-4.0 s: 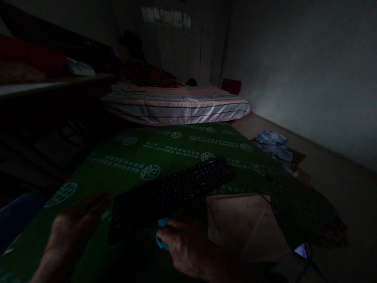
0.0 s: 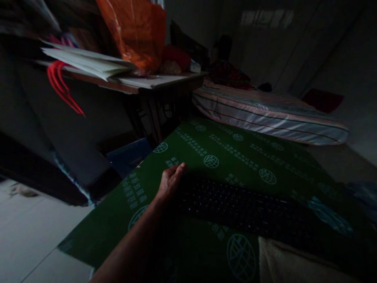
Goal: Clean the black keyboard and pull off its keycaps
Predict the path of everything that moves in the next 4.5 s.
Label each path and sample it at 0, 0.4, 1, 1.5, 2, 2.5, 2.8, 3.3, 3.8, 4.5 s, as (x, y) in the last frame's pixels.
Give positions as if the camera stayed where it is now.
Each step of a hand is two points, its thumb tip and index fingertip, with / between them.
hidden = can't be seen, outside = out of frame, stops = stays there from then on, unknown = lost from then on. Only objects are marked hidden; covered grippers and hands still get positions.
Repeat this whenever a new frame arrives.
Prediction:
wire keycap puller with black handle: hidden (282, 192) (208, 176) (209, 182) (204, 174) (204, 176) (203, 175) (205, 175) (201, 176) (195, 173)
left hand: (187, 165)/(187, 172) (175, 164)/(176, 165) (198, 192)/(200, 196) (194, 195)/(195, 198) (175, 173)/(177, 170) (182, 178)/(185, 174) (183, 181)/(187, 176) (184, 182)/(189, 176) (185, 183)/(190, 179) (184, 184)/(191, 181)

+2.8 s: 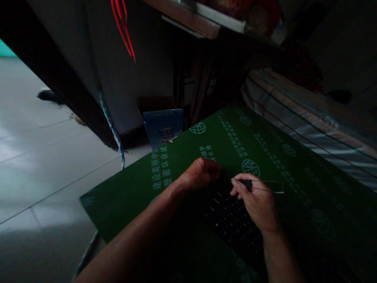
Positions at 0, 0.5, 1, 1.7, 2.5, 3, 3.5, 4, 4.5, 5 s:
wire keycap puller with black handle: (246, 184) (249, 185) (244, 185) (237, 177) (248, 178) (246, 207) (240, 209) (238, 213) (257, 205) (263, 185)
left hand: (218, 179)/(223, 173) (219, 180)/(224, 174) (217, 181)/(224, 178) (217, 182)/(225, 181) (217, 184)/(227, 179) (236, 184)/(240, 177) (234, 176)/(232, 177) (232, 182)/(230, 180) stops
right hand: (234, 181)/(234, 179) (238, 180)/(236, 180) (234, 182)/(232, 182) (228, 177)/(226, 178) (237, 175)/(236, 174) (239, 209)/(242, 221) (236, 216)/(236, 187) (234, 220)/(236, 187) (267, 213)/(253, 197) (250, 181)/(248, 175)

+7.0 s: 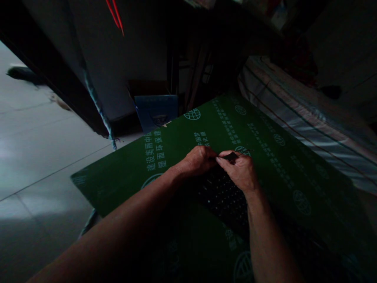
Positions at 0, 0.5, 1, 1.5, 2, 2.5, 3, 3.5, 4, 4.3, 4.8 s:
wire keycap puller with black handle: (231, 156) (231, 156) (232, 157) (234, 158) (235, 161) (244, 160) (248, 159) (249, 160) (258, 166) (265, 174) (271, 183)
black keycap: hidden hidden hidden hidden hidden hidden (222, 159) (223, 160) (226, 166) (230, 172) (232, 178)
left hand: (215, 162)/(215, 165) (215, 162)/(216, 165) (216, 162)/(215, 165) (215, 163)/(219, 163) (217, 165)/(221, 164) (222, 164)/(225, 162) (225, 164)/(226, 160) (228, 167)/(229, 163) (231, 176)/(234, 169) (231, 180)/(238, 173) (231, 186)/(239, 179)
right hand: (219, 158)/(218, 160) (221, 156)/(219, 162) (220, 157)/(219, 164) (222, 157)/(220, 163) (224, 158)/(222, 162) (230, 157)/(227, 160) (232, 156)/(229, 159) (232, 157)/(229, 158) (238, 162)/(234, 165) (247, 166)/(242, 168) (256, 173)/(248, 175)

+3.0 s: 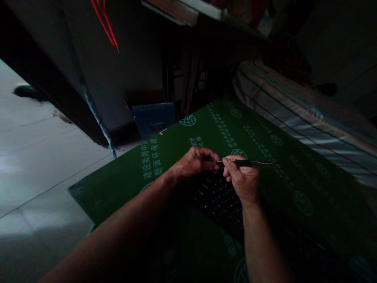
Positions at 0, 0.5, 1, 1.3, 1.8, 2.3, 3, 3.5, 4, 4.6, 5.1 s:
wire keycap puller with black handle: (242, 163) (243, 163) (251, 169) (258, 177) (264, 186) (272, 191) (232, 170) (231, 165) (227, 166) (240, 149) (240, 136)
black keycap: (217, 164) (217, 164) (220, 169) (223, 174) (225, 179) (230, 178) (220, 169) hidden hidden hidden hidden
left hand: (219, 169)/(221, 164) (223, 171)/(224, 167) (225, 180)/(228, 173) (225, 185)/(232, 177) (224, 190)/(232, 183) (227, 181)/(230, 174) (225, 171)/(224, 164) (225, 170)/(224, 164) (226, 168)/(222, 162) (219, 157)/(210, 145) (212, 156)/(207, 151)
right hand: (226, 161)/(224, 163) (226, 161)/(224, 163) (231, 166)/(228, 169) (240, 170)/(236, 172) (248, 177)/(242, 179) (257, 180)/(248, 181) (227, 171)/(220, 173) (227, 166)/(218, 161) (221, 164)/(218, 170) (234, 151)/(233, 152) (240, 140)/(240, 141)

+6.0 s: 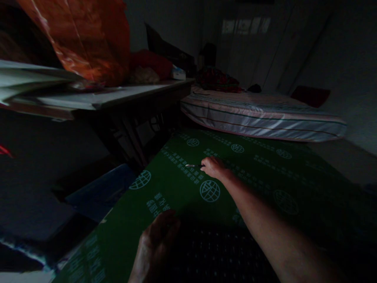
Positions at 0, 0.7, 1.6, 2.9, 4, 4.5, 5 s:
wire keycap puller with black handle: (200, 166) (200, 166) (234, 168) (213, 219) (206, 215) stops
left hand: (180, 222)/(177, 215) (179, 223)/(177, 215) (179, 223)/(178, 215) (176, 234)/(177, 225) (179, 232)/(179, 225) (179, 233)/(179, 224) (191, 242)/(195, 227)
right hand: (202, 170)/(203, 169) (201, 169)/(201, 167) (227, 162)/(223, 174) (197, 229)/(199, 228) (189, 224)/(196, 231) (193, 231)/(195, 233) (193, 226)/(197, 233)

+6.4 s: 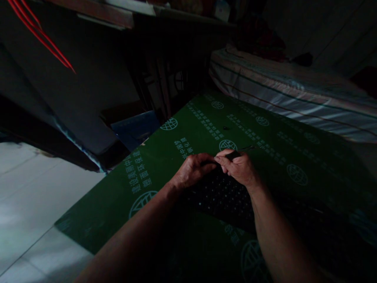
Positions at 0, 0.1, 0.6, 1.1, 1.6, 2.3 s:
left hand: (214, 166)/(216, 164) (214, 165)/(215, 164) (214, 165)/(215, 161) (212, 167)/(212, 160) (209, 162)/(211, 158) (206, 163)/(212, 156)
right hand: (216, 158)/(216, 163) (216, 159)/(215, 162) (220, 156)/(216, 160) (219, 156)/(215, 158) (217, 157)/(213, 157) (224, 151)/(215, 154)

